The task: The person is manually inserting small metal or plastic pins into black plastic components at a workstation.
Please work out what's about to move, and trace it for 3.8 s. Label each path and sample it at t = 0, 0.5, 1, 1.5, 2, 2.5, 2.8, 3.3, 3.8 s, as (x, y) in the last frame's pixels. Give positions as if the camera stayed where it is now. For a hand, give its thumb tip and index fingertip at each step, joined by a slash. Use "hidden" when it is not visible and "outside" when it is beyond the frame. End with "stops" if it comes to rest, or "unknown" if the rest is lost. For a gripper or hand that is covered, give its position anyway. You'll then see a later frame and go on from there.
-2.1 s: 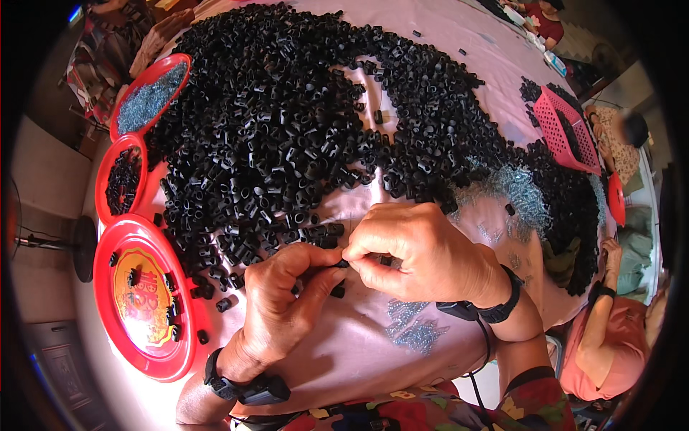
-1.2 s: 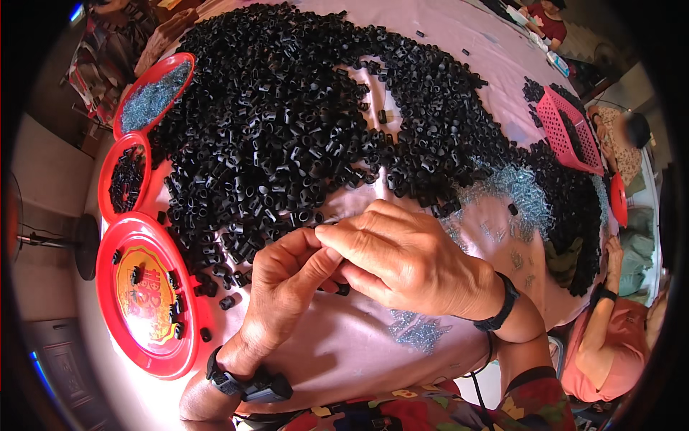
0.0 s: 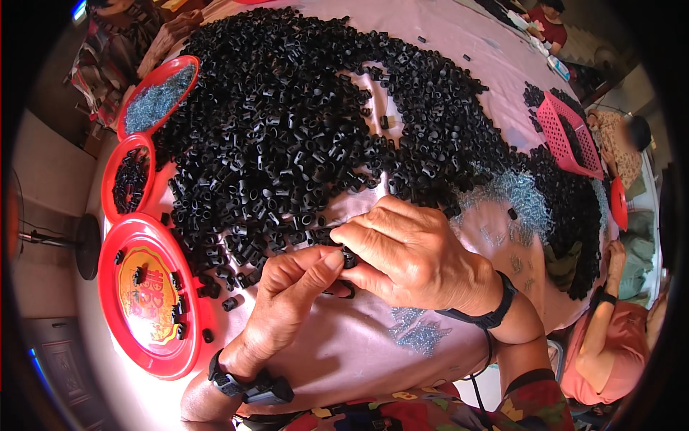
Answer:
right hand: (350, 270)/(344, 232) (348, 268)/(341, 234) (349, 271)/(344, 238) (350, 272)/(340, 243) (347, 267)/(339, 227) (345, 268)/(330, 234) (345, 266)/(336, 227) (353, 271)/(352, 245) (365, 238)/(358, 222)

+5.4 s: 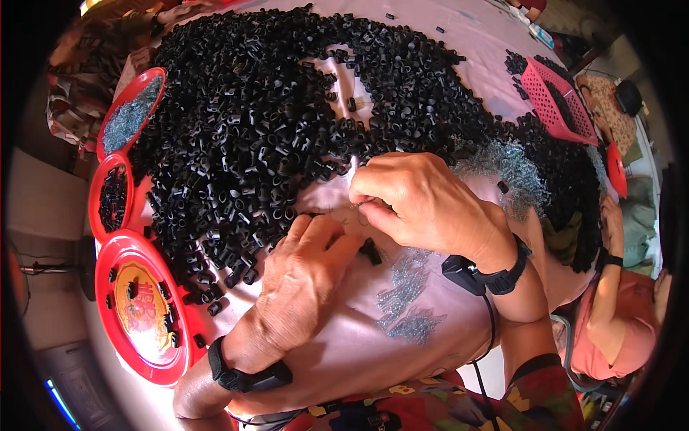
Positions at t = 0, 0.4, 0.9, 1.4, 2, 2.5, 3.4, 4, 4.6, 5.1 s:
black plastic housing: hidden hidden (319, 240) (323, 242) (325, 242) (294, 221) (302, 228) (310, 233) (305, 237) (308, 240)
small black plastic plunger: hidden hidden hidden hidden hidden hidden (330, 197) (309, 226) (315, 229) (315, 232)
small metal spring: (356, 206) (350, 209) (340, 220) (325, 240) hidden hidden hidden hidden hidden hidden
left hand: (334, 259)/(361, 224) (352, 266)/(362, 247) (320, 252)/(317, 221) (310, 243)/(320, 227) (308, 243)/(325, 230) (284, 227)/(296, 217) (289, 232)/(300, 217) (301, 240)/(312, 224) (301, 240)/(305, 225) (307, 247)/(308, 232)
right hand: (372, 200)/(377, 196) (367, 205)/(376, 201) (356, 214)/(360, 208) (348, 237)/(347, 233) (346, 242)/(326, 228) (360, 186)/(339, 168) (339, 201)/(335, 188) (325, 228)/(299, 219) (331, 229)/(310, 214) (327, 230)/(318, 222)

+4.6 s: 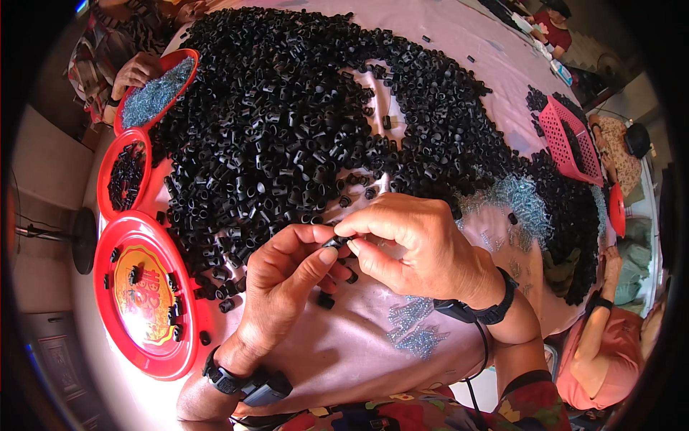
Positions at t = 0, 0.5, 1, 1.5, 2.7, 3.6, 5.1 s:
black plastic housing: (332, 246) (335, 249) (340, 256) (337, 250) (346, 249) (346, 249) (115, 274)
left hand: (328, 248)/(332, 233) (334, 256)/(335, 241) (336, 262)/(335, 251) (334, 260)/(334, 251) (324, 244)/(351, 259) (325, 245)/(352, 250) (330, 246)/(344, 226)
right hand: (359, 241)/(342, 224) (357, 242)/(350, 233) (353, 252)/(354, 247) (352, 252)/(348, 247) (348, 260)/(340, 224) (345, 259)/(336, 220) (389, 232)/(389, 226)

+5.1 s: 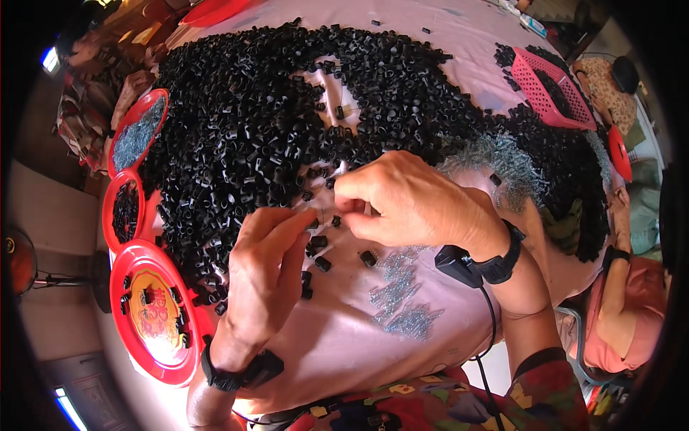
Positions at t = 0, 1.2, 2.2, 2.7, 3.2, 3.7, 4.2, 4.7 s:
black plastic housing: hidden (326, 250) (311, 238) (311, 243) (313, 244) (299, 233) (308, 238) (309, 239)
small black plastic plunger: hidden hidden hidden hidden hidden (334, 218) (314, 225) (311, 228)
small metal spring: hidden (330, 217) (310, 232) (309, 237) (308, 236) hidden hidden hidden
left hand: (301, 239)/(310, 219) (322, 259)/(328, 242) (306, 245)/(306, 229) (302, 243)/(307, 229) (306, 245)/(313, 231) (292, 239)/(303, 221) (305, 243)/(312, 227) (305, 244)/(310, 228)
right hand: (353, 217)/(353, 211) (339, 207)/(340, 203) (318, 227)/(307, 223) (321, 219)/(308, 215) (318, 228)/(318, 225) (347, 219)/(345, 211) (320, 228)/(317, 214) (321, 226)/(317, 220)

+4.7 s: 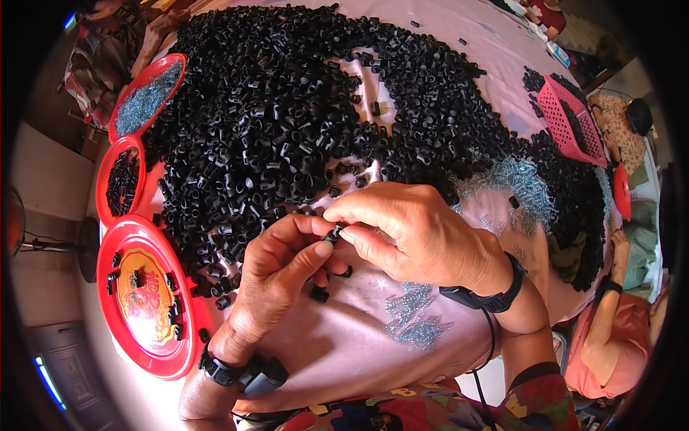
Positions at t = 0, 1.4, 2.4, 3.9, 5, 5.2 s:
black plastic housing: (331, 239) (333, 247) (335, 254) (333, 245) (330, 241) (326, 239)
left hand: (326, 244)/(331, 226) (333, 255)/(332, 240) (332, 263)/(331, 252) (329, 249)/(335, 235) (328, 245)/(332, 231) (326, 244)/(330, 230)
right hand: (349, 228)/(346, 221) (350, 241)/(363, 237) (353, 249)/(355, 246) (351, 240)/(343, 227) (348, 239)/(347, 231) (352, 238)/(349, 230)

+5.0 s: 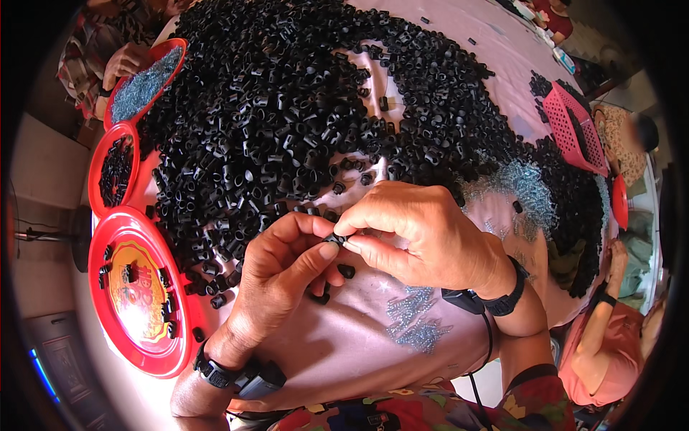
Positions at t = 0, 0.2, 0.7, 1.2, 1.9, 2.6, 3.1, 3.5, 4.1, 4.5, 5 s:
left hand: (331, 245)/(335, 229) (328, 244)/(332, 228) (330, 247)/(332, 230) (335, 255)/(334, 241) (335, 244)/(338, 232) (327, 238)/(348, 234) (326, 236)/(354, 244) (319, 230)/(350, 239) (323, 239)/(357, 247) (297, 269)/(326, 269) (104, 276)/(116, 256)
right hand: (353, 240)/(353, 232) (357, 238)/(354, 230) (355, 235)/(343, 224) (357, 243)/(355, 237) (353, 244)/(337, 226) (344, 265)/(327, 221) (352, 251)/(338, 215) (346, 244)/(335, 210) (350, 250)/(337, 223) (353, 268)/(355, 233) (387, 234)/(398, 236)

